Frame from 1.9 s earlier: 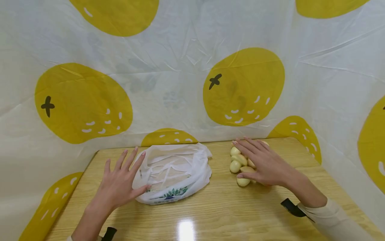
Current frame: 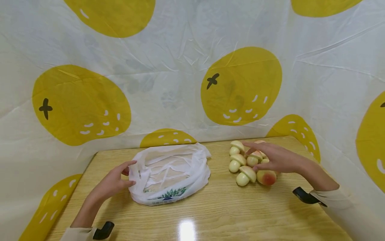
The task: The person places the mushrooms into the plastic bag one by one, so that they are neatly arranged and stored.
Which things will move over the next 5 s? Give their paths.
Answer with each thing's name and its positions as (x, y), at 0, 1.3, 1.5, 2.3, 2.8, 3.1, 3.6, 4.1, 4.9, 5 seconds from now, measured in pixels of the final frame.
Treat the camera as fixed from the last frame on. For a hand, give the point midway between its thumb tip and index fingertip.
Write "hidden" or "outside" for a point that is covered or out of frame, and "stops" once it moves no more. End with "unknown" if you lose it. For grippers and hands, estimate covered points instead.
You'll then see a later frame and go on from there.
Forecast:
cream mushroom with pink-tipped cap: (246, 177) (243, 180) (244, 182) (241, 183) (239, 183) (239, 184) (240, 185) (239, 182) (231, 173) (230, 173)
right hand: (252, 157) (250, 177) (248, 177) (244, 182) (243, 183) (242, 184) (242, 184) (241, 182) (234, 173) (232, 172)

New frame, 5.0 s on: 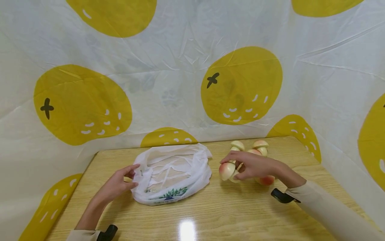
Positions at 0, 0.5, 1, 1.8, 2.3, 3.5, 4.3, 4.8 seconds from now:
cream mushroom with pink-tipped cap: (229, 172) (216, 165) (200, 158) (183, 155) (173, 158) (158, 163) stops
right hand: (232, 172) (217, 164) (201, 158) (184, 155) (172, 156) (158, 162) (157, 163) (162, 160)

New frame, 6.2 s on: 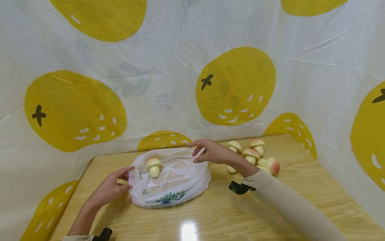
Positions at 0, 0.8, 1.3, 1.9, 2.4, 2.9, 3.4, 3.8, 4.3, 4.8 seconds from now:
right hand: (194, 155) (216, 157) (229, 156) (237, 159) (236, 162) (235, 164) (233, 166) stops

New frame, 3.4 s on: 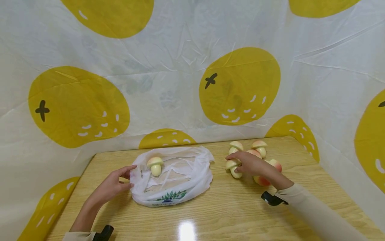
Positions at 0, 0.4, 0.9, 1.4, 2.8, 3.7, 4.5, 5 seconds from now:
cream mushroom with pink-tipped cap: (235, 169) (234, 169) (234, 168) (235, 169) (230, 161) (220, 157) (209, 154) (202, 152)
right hand: (235, 166) (234, 166) (235, 167) (235, 167) (232, 159) (221, 154) (210, 151) (202, 150)

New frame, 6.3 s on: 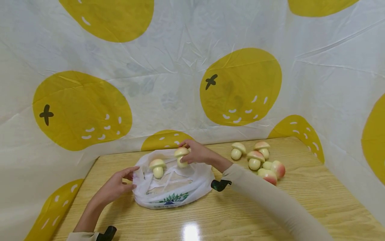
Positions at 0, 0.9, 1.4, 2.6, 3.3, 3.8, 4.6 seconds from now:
cream mushroom with pink-tipped cap: (182, 157) (175, 161) stops
right hand: (183, 156) (176, 160) (175, 161) (174, 160) (177, 161) (182, 158) (201, 149)

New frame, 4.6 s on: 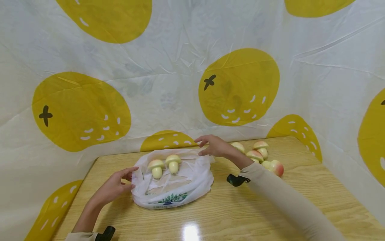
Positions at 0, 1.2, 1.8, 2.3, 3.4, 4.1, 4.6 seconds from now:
cream mushroom with pink-tipped cap: (238, 148) (238, 148) (238, 148) (236, 151) (232, 154) (231, 155) (228, 152)
right hand: (200, 149) (225, 145) (235, 144) (239, 147) (234, 151) (233, 152) (230, 149)

